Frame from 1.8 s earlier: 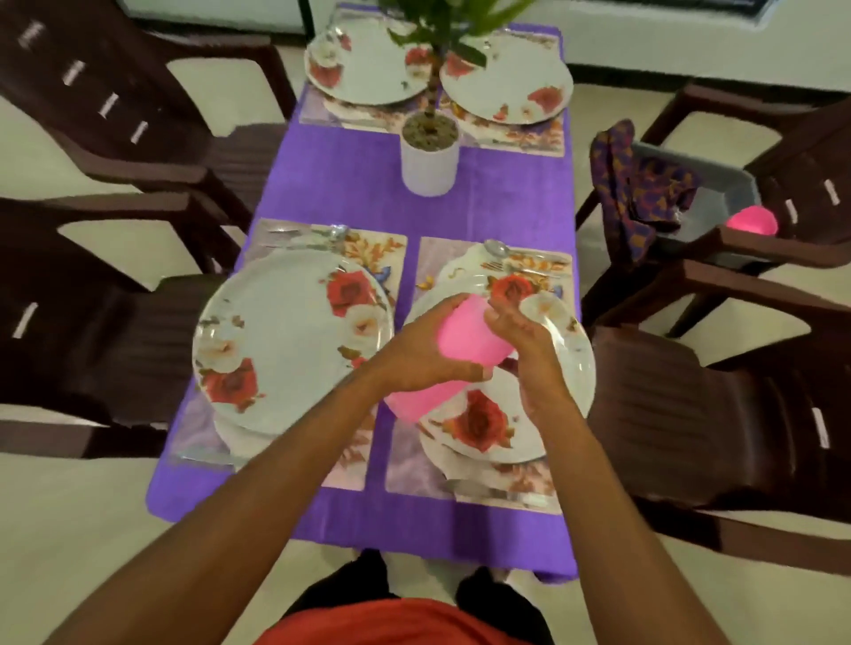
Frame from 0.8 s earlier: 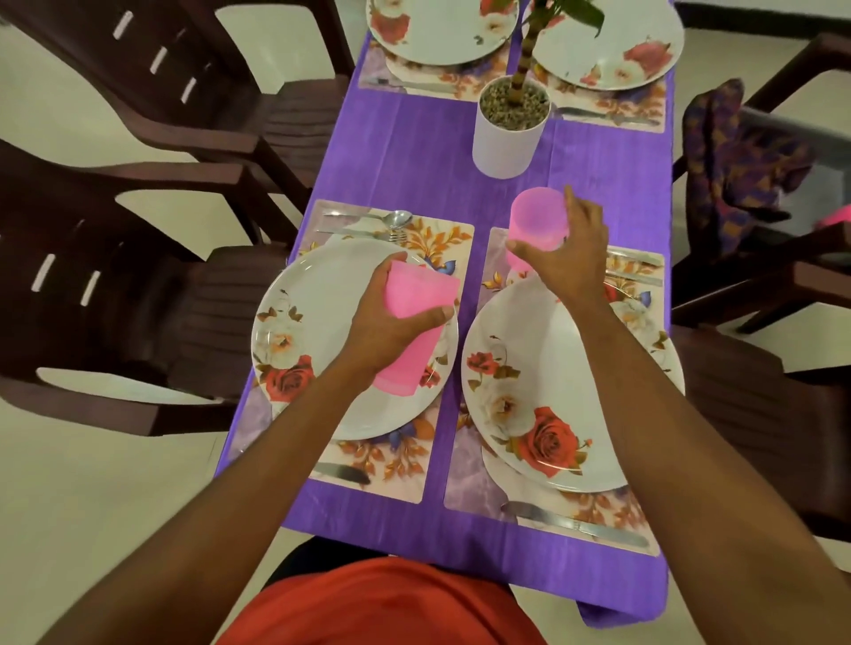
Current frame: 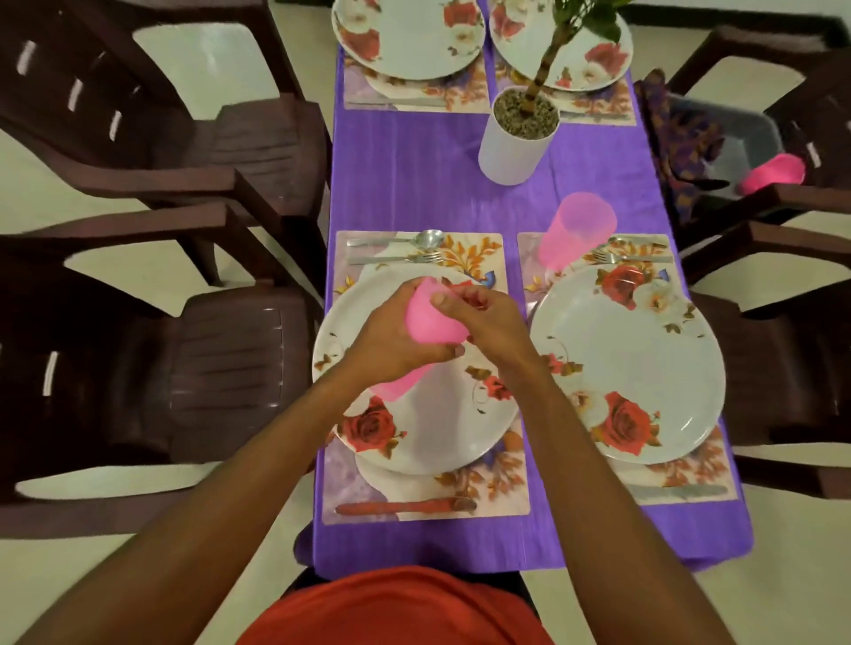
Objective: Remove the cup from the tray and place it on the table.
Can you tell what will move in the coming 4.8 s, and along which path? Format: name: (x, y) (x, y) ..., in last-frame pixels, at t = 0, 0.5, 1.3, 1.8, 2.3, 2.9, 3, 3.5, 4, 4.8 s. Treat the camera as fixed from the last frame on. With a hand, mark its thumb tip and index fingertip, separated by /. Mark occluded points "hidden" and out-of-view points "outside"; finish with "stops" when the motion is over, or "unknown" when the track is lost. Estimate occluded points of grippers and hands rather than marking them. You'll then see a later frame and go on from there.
translucent pink cup: (433, 315) (422, 267) (496, 236) (499, 229) stops
translucent pink cup: hidden hidden (365, 272) (364, 281) (376, 395) (62, 541) outside outside outside outside
left hand: (464, 346)/(436, 279) (439, 304)/(409, 226) (396, 285)/(356, 235) (394, 295)/(356, 241) (397, 442)/(392, 351) (72, 603)/(84, 498) outside outside outside outside
right hand: (433, 297)/(442, 294) (412, 229)/(434, 238) (460, 224)/(523, 212) (461, 237)/(533, 216) (376, 391)/(406, 375) outside/(125, 493) outside/(44, 483) outside outside outside

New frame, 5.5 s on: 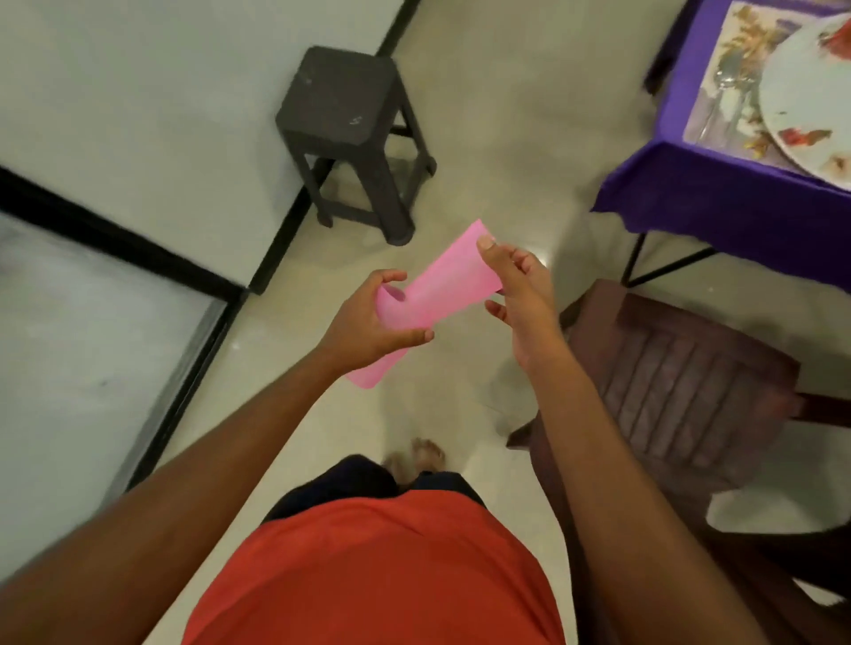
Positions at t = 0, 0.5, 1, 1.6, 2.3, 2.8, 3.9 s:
translucent pink cup: (453, 277) (611, 76) outside outside outside outside outside
translucent pink cup: (383, 340) (500, 103) outside outside outside outside outside
left hand: (433, 332)/(405, 274) (539, 107)/(532, 63) outside outside outside outside outside
right hand: (484, 241)/(488, 254) (619, 36)/(652, 71) outside outside outside outside outside

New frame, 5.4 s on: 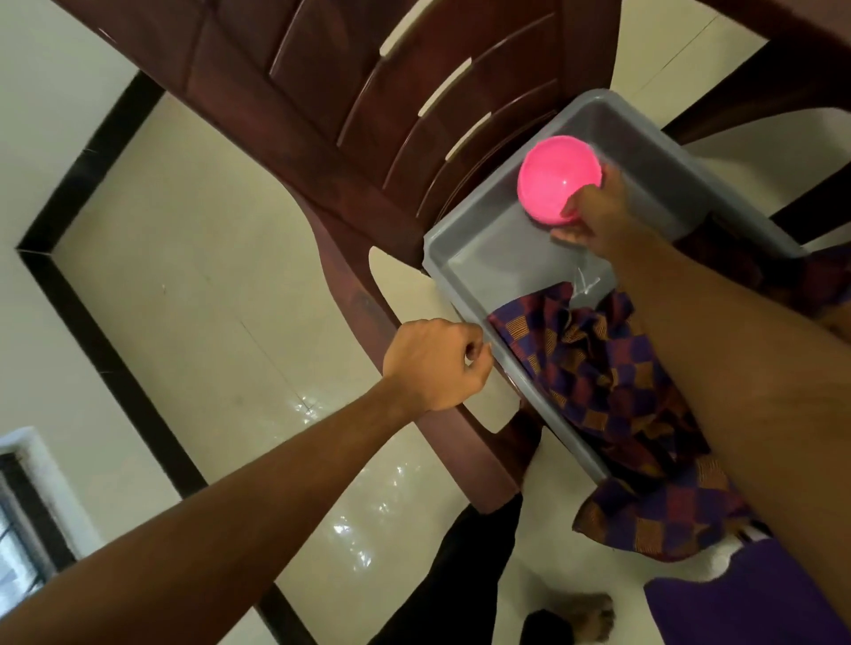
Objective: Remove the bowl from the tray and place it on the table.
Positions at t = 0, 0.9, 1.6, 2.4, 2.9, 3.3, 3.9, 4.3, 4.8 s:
small pink bowl: (560, 180) (525, 268) outside hidden outside outside outside outside outside
left hand: (483, 340)/(465, 360) (497, 333)/(478, 324) outside outside unknown
right hand: (570, 217)/(583, 175) (538, 271)/(546, 249) outside unknown

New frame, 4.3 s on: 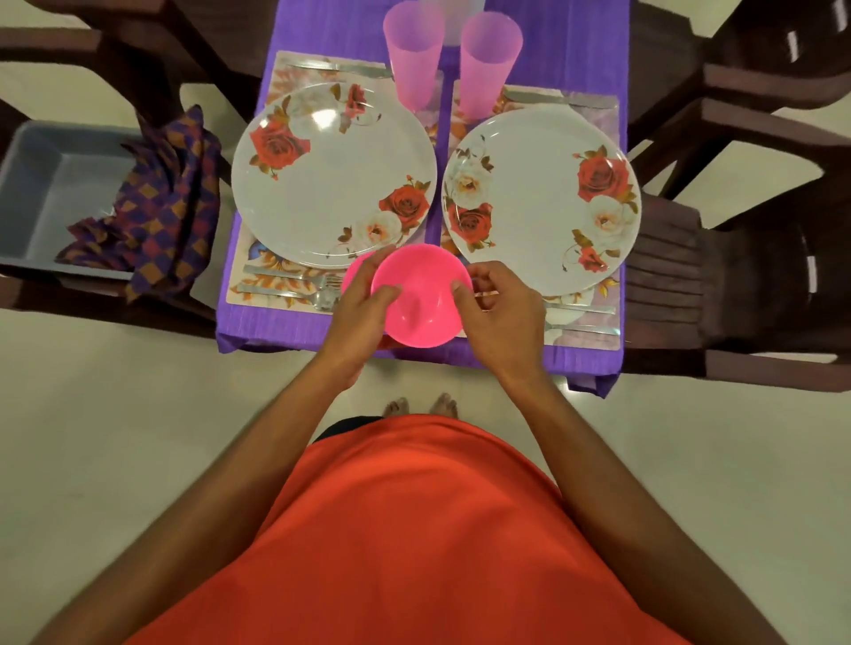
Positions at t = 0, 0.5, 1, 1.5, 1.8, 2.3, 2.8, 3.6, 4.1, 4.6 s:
small pink bowl: (422, 295) (500, 275) (492, 313) (481, 305) (492, 310) (492, 310) (492, 310) hidden hidden hidden
small pink bowl: hidden (418, 304) (382, 298) (416, 314) (447, 306) (666, 363) outside outside outside outside
left hand: (397, 286)/(397, 245) (393, 299)/(394, 265) (361, 308)/(351, 270) (393, 324)/(380, 283) (422, 312)/(414, 273) (652, 348)/(649, 323) outside outside outside outside
right hand: (457, 279)/(462, 275) (522, 266)/(511, 271) (527, 301)/(524, 304) (500, 296)/(507, 294) (535, 289)/(533, 297) (713, 365)/(704, 373) outside outside outside outside

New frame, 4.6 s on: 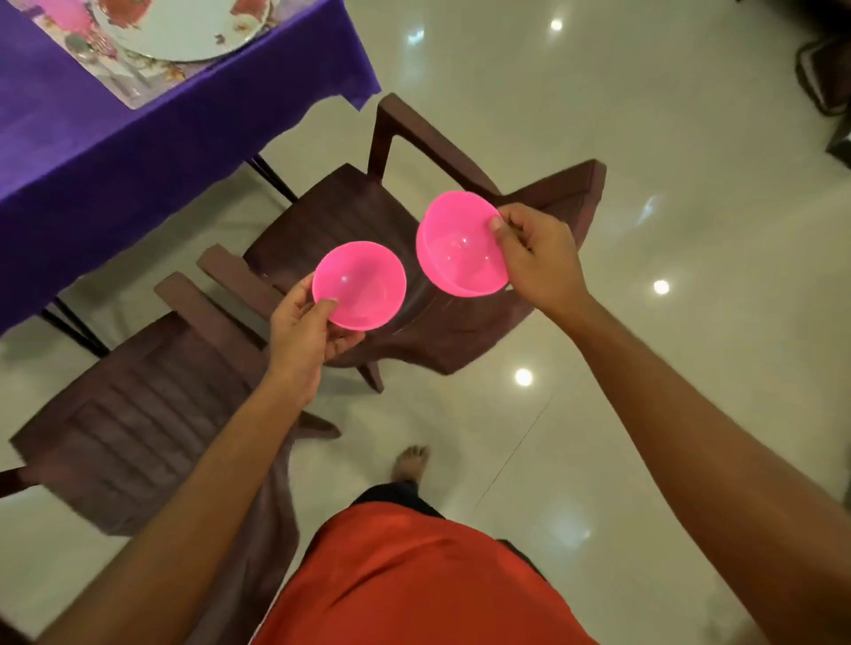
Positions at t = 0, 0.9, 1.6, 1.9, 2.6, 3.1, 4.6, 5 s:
small pink bowl: (464, 243) (509, 72) outside outside outside outside outside outside
small pink bowl: (359, 285) (474, 118) outside outside outside outside outside outside
left hand: (334, 304)/(331, 276) (479, 122)/(460, 115) outside outside outside outside outside outside
right hand: (496, 216)/(488, 232) (530, 37)/(524, 52) outside outside outside outside outside outside

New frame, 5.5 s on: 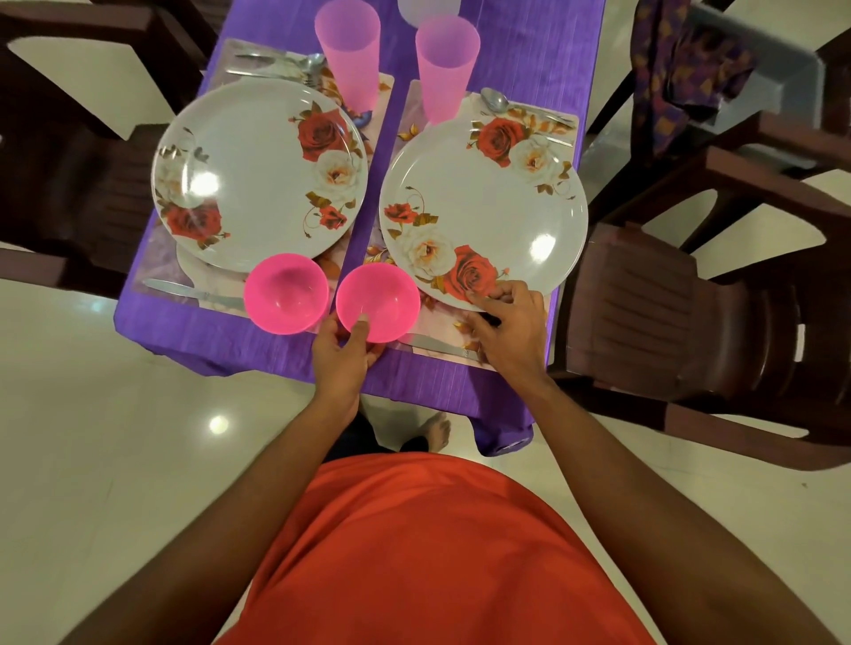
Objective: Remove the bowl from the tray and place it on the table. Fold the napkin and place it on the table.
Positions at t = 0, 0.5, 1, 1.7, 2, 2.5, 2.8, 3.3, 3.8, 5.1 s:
purple and orange checkered napkin: (709, 69) (709, 69) (709, 69) (709, 69) (709, 69) (709, 69) (709, 69) (712, 70) (738, 47) (765, 123)
left hand: (368, 319)/(353, 301) (363, 331)/(363, 318) (449, 375)/(451, 382) (669, 315)/(675, 319) (708, 266)/(716, 269) (708, 118)/(716, 119) (705, 98)/(702, 100) (718, 118)/(708, 113) (764, 69)/(757, 70) (775, 143)/(776, 142)
right hand: (466, 312)/(478, 294) (466, 311)/(477, 294) (475, 314)/(473, 298) (706, 329)/(697, 319) (774, 280)/(763, 273) (798, 130)/(796, 126) (774, 98)/(764, 118) (773, 107)/(763, 123) (777, 105)/(772, 111) (849, 102)/(839, 91)

